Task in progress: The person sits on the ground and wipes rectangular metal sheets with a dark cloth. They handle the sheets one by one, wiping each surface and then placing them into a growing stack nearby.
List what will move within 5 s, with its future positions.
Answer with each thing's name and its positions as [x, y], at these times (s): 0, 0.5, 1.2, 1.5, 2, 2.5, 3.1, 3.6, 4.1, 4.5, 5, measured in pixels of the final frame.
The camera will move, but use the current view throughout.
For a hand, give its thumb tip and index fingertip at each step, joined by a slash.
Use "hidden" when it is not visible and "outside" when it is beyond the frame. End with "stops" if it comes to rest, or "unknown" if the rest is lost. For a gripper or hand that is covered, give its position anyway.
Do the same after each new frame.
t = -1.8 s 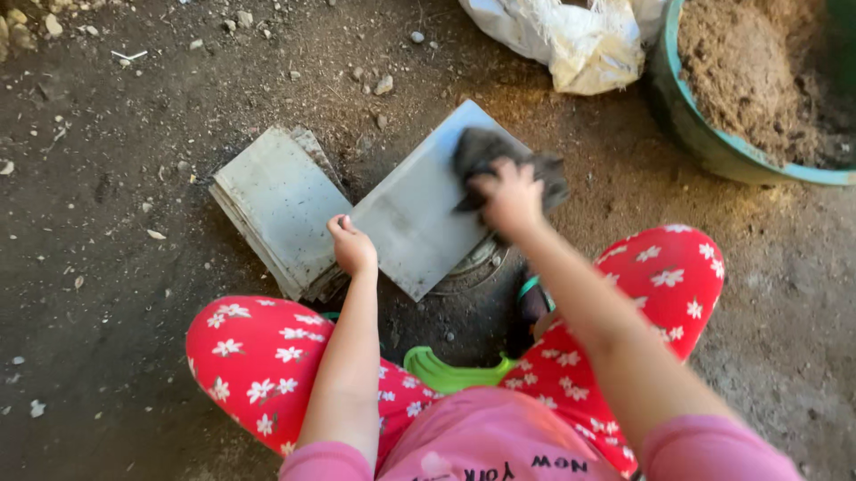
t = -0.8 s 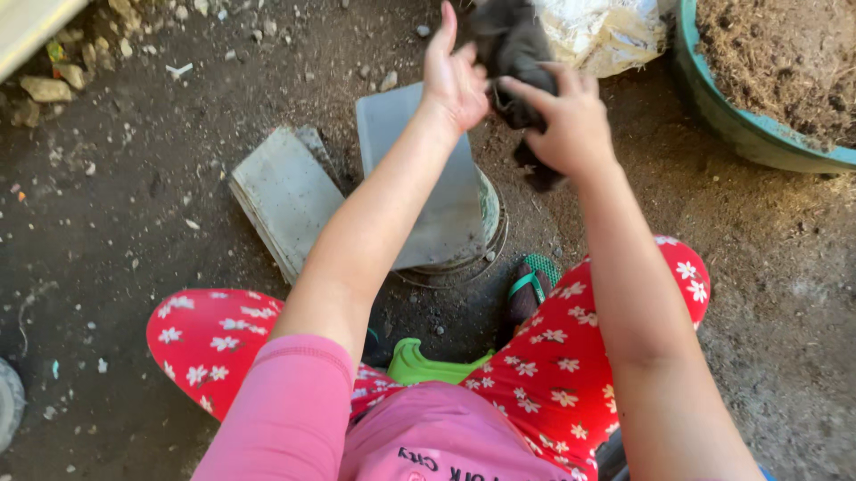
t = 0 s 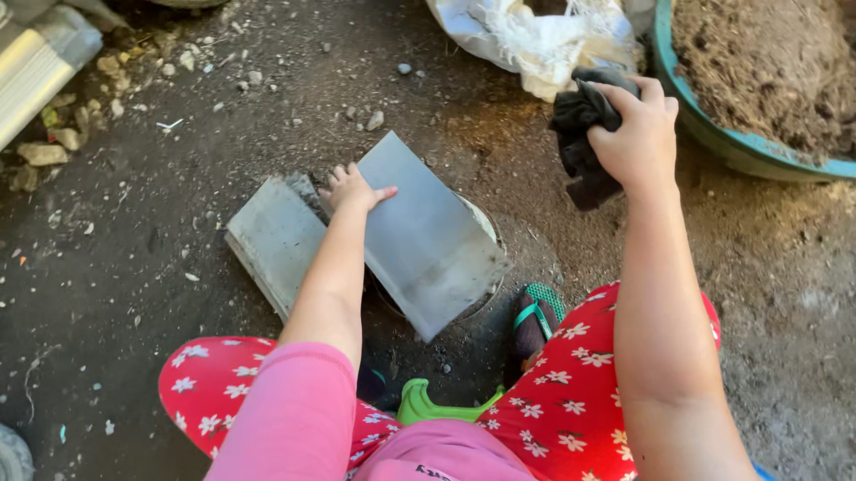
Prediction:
dark cloth: [588, 134] [529, 177] [416, 221] [494, 158] [454, 153] [508, 189] [395, 219] [512, 150] [354, 119] [470, 145] [550, 151]
rectangular metal sheet: [417, 235] [422, 235] [438, 231] [429, 243] [436, 235] [425, 233] [438, 229] [438, 226] [389, 213] [407, 220] [399, 174]
left hand: [398, 194]/[349, 164] [361, 255]/[332, 263] [354, 271]/[358, 279] [354, 277]/[358, 282] [355, 271]/[360, 278] [348, 275]/[353, 278] [349, 253]/[357, 253] [357, 249]/[365, 246] [326, 234]/[325, 227] [337, 243]/[338, 245] [306, 247]/[317, 245]
right hand: [598, 128]/[594, 86] [536, 171]/[523, 137] [396, 254]/[378, 233] [489, 165]/[482, 147] [466, 165]/[449, 139] [496, 220]/[490, 203] [403, 244]/[384, 224] [497, 150]/[495, 130] [388, 145]/[355, 110] [480, 168]/[456, 146] [583, 123]/[572, 102]

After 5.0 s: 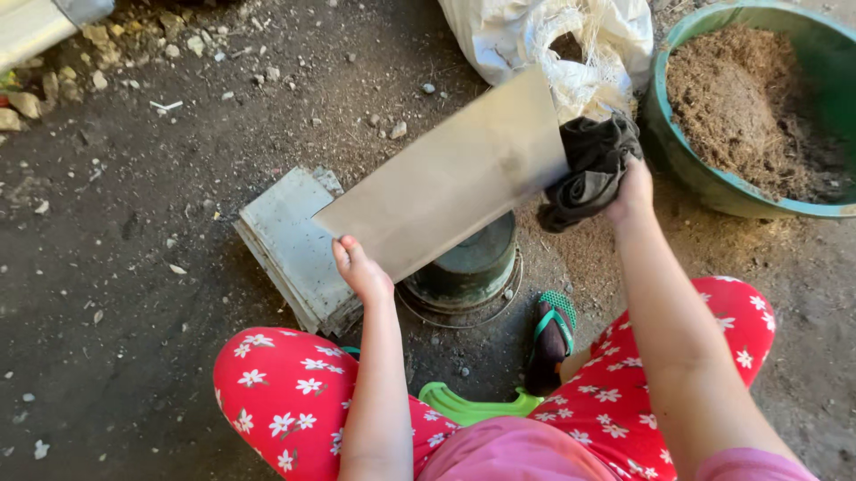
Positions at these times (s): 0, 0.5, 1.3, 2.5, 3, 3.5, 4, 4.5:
dark cloth: [588, 171] [478, 221] [618, 179] [429, 247] [628, 196] [442, 216] [603, 167] [573, 161]
rectangular metal sheet: [448, 176] [457, 107] [490, 202] [474, 223] [463, 240] [460, 241] [451, 228] [456, 233]
left hand: [348, 237]/[356, 238] [387, 232]/[381, 221] [405, 249]/[413, 242] [398, 272]/[401, 265] [396, 278]/[397, 277] [389, 282]/[390, 281] [425, 299]/[425, 298] [489, 182]/[517, 201]
right hand: [622, 150]/[612, 132] [497, 206]/[494, 193] [664, 162]/[648, 141] [421, 273]/[402, 252] [593, 188]/[588, 170] [434, 230]/[425, 222] [610, 155]/[604, 135] [591, 175]/[586, 129]

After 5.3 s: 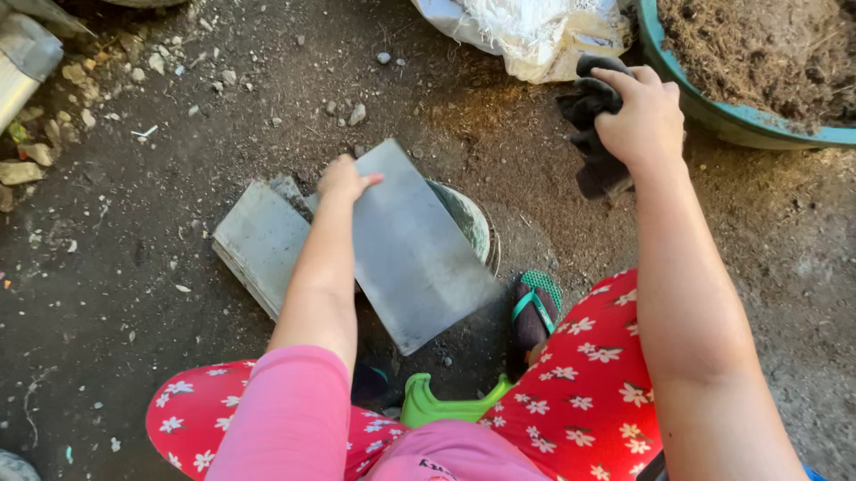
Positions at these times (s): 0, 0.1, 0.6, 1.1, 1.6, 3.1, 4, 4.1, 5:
dark cloth: [595, 123] [595, 125] [415, 174] [427, 193] [522, 138] [349, 176] [438, 157] [373, 228] [415, 222]
rectangular metal sheet: [408, 247] [402, 246] [419, 237] [433, 240] [419, 232] [377, 213] [341, 130] [274, 119] [530, 166]
left hand: [386, 179]/[346, 166] [363, 189]/[319, 188] [321, 262]/[335, 261] [339, 274]/[345, 279] [331, 272]/[337, 282] [313, 260]/[311, 252] [303, 259]/[303, 252] [275, 264]/[273, 254] [364, 242]/[379, 214]
right hand: [609, 119]/[598, 73] [606, 119]/[594, 73] [414, 210]/[387, 189] [401, 222]/[385, 202] [508, 147]/[499, 121] [366, 192]/[333, 178] [435, 139]/[417, 126] [370, 205]/[368, 183] [618, 187]/[635, 149]

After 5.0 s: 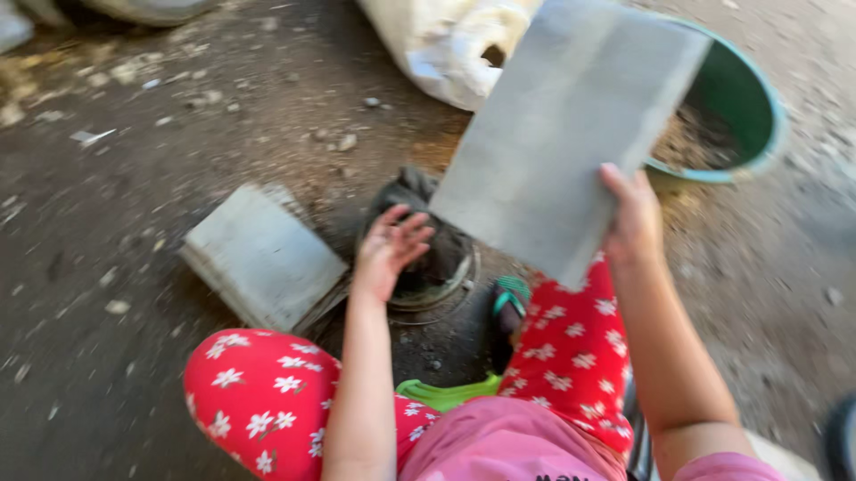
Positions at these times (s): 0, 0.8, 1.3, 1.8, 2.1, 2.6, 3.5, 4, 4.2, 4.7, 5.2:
dark cloth: [421, 234] [421, 234] [421, 234] [421, 234] [421, 234] [421, 234] [421, 234] [428, 208] [477, 177] [401, 216] [438, 200]
rectangular metal sheet: [568, 140] outside outside [745, 479] hidden hidden hidden hidden hidden hidden hidden
rectangular metal sheet: [263, 258] [263, 258] [263, 258] [263, 258] [263, 258] [263, 258] [265, 245] [262, 197] [337, 192] [406, 213] [407, 226]
left hand: [390, 227]/[398, 209] [349, 208]/[353, 199] [339, 216]/[345, 201] [303, 262]/[297, 259] [280, 309]/[284, 308] [294, 318]/[265, 329] [288, 299]/[283, 305] [246, 282]/[246, 282] [277, 267]/[280, 267] [320, 265]/[325, 261] [356, 288]/[356, 281]
right hand: [607, 171]/[609, 154] outside outside [731, 337]/[754, 314] [427, 238]/[419, 210] [404, 239]/[399, 218] [398, 245]/[394, 221] [436, 235]/[422, 212] [476, 179]/[470, 156] [412, 230]/[381, 203] [430, 226]/[417, 203]

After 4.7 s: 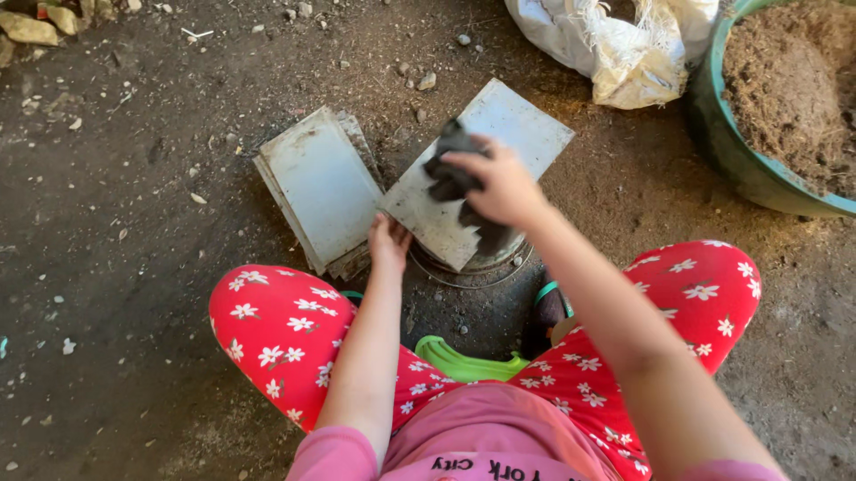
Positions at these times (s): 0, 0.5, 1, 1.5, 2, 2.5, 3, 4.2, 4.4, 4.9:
dark cloth: [468, 180] [513, 168] [558, 102] [496, 162] [574, 120] [602, 179] [628, 112] [693, 137] [680, 132] [535, 152]
rectangular metal sheet: [476, 174] [475, 188] [487, 216] [482, 217] [488, 218] [469, 202] [466, 189] [396, 222] [418, 229] [454, 225]
left hand: [380, 208]/[386, 205] [410, 238]/[411, 231] [398, 222]/[401, 223] [393, 232]/[399, 231] [401, 228]/[404, 227] [385, 228]/[393, 227] [500, 149]/[503, 148] [393, 118]/[373, 122] [356, 143]/[341, 154] [353, 214]/[354, 222]
right hand: [477, 197]/[451, 161] [498, 194]/[491, 166] [539, 119]/[532, 96] [482, 171]/[471, 150] [558, 125]/[552, 109] [585, 185]/[575, 164] [633, 132]/[627, 84] [688, 134]/[698, 88] [679, 132]/[686, 91] [535, 166]/[522, 131]

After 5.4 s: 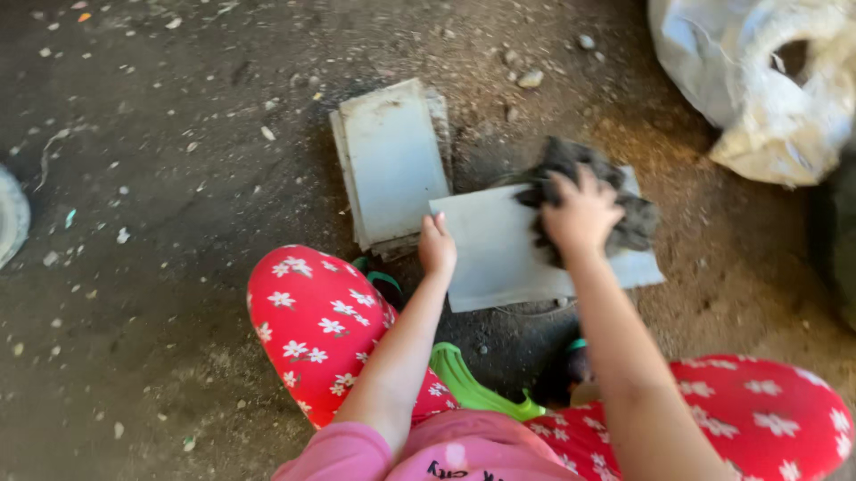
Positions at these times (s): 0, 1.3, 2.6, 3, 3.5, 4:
dark cloth: [586, 200] [675, 212] [662, 175] [762, 234] [643, 253] outside
rectangular metal sheet: [542, 240] [533, 226] [540, 204] [555, 193] [551, 197] [685, 184]
left hand: [441, 211]/[438, 221] [435, 201]/[434, 204] [462, 180]/[466, 183] [447, 175]/[452, 175] [438, 174]/[438, 174] [508, 180]/[453, 148]
right hand: [549, 212]/[555, 180] [658, 240]/[662, 210] [649, 213]/[657, 172] [792, 229]/[818, 189] [662, 223]/[678, 197] outside

